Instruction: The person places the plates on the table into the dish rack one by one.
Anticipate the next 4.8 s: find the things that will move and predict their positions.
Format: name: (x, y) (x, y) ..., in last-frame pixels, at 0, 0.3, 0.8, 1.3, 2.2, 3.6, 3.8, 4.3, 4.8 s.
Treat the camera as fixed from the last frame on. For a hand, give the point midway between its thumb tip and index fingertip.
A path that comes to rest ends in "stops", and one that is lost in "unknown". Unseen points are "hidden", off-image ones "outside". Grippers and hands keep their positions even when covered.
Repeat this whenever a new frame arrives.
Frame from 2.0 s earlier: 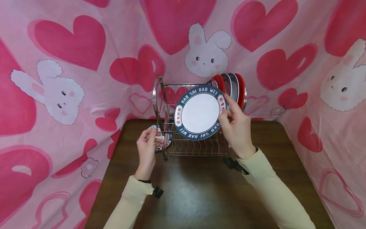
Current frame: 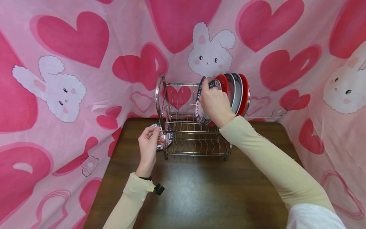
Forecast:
left hand: (158, 129) (158, 129) (158, 129) (158, 129) (159, 129) (159, 129) (159, 129) (156, 129) (148, 135)
right hand: (205, 84) (203, 86) (206, 87) (211, 89) (218, 97) (248, 124) (247, 124) stops

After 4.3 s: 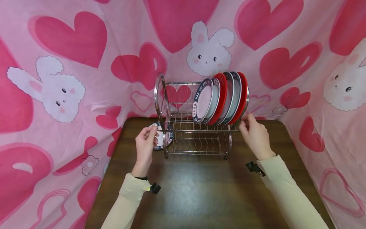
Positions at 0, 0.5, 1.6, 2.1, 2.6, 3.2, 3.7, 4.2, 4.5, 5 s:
white plate with blue lettered rim: (160, 137) (160, 137) (160, 137) (160, 137) (158, 136) (158, 136) (151, 137) (149, 136) (148, 136) (144, 135)
left hand: (155, 129) (148, 134) (142, 141) (143, 146) (147, 147) (147, 147) (142, 148) (137, 148) (136, 147) (130, 146)

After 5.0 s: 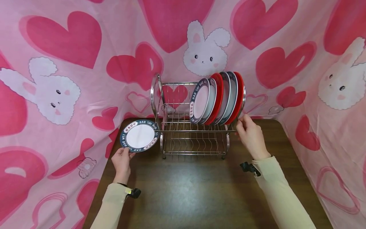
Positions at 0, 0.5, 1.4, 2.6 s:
white plate with blue lettered rim: (140, 135) (137, 133) (126, 127) (137, 130)
left hand: (127, 148) (123, 144) (105, 139) (109, 139)

